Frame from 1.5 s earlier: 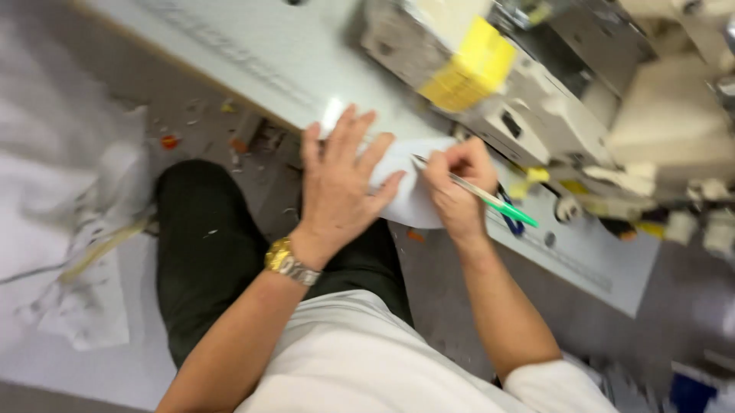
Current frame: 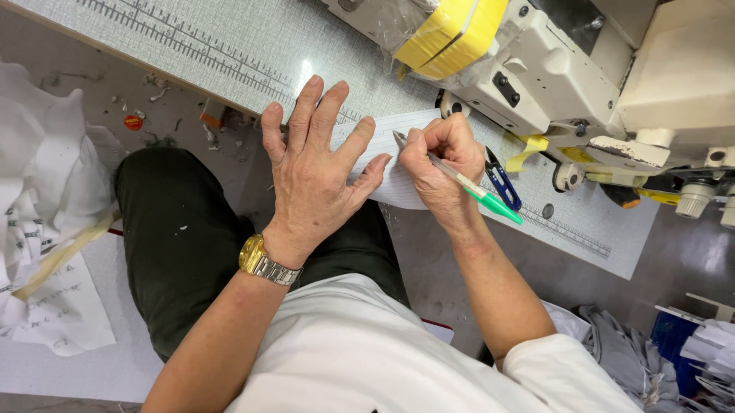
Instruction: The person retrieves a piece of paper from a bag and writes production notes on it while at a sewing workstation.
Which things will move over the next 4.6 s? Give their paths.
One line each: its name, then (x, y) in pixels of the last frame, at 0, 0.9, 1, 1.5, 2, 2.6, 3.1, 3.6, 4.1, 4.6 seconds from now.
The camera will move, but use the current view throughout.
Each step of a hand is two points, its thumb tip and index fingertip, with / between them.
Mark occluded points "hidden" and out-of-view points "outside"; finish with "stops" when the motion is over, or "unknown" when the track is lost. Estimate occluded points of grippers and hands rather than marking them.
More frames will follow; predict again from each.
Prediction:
clear pen with green cap: (459, 179) (467, 184) (477, 182) (464, 130) (476, 168) (464, 180) (458, 180) (458, 181) (460, 180) (480, 177)
white lined piece of paper: (381, 155) (381, 155) (381, 155) (381, 155) (381, 155) (381, 155) (381, 155) (381, 155) (381, 155) (362, 160)
left hand: (386, 150)/(368, 126) (385, 157)/(369, 127) (386, 161)/(367, 129) (378, 165)/(357, 143) (375, 162)/(350, 145) (383, 155)/(366, 124) (386, 151)/(368, 128) (387, 149)/(367, 127) (386, 150)/(367, 125) (309, 155)/(234, 124)
right hand: (415, 133)/(431, 153) (419, 134)/(431, 152) (431, 130)/(438, 150) (445, 113)/(448, 124) (435, 125)/(442, 141) (424, 130)/(429, 140) (414, 136)/(431, 156) (418, 134)/(434, 156) (421, 133)/(433, 152) (439, 130)/(449, 153)

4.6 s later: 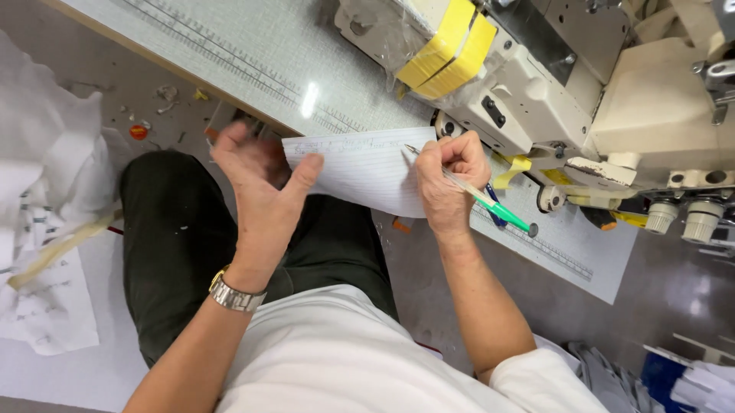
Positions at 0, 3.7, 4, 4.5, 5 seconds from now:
clear pen with green cap: (469, 189) outside hidden hidden hidden
left hand: (315, 159)/(249, 128) outside outside unknown
right hand: (433, 146)/(441, 167) (140, 388)/outside outside outside (136, 251)/(111, 250)

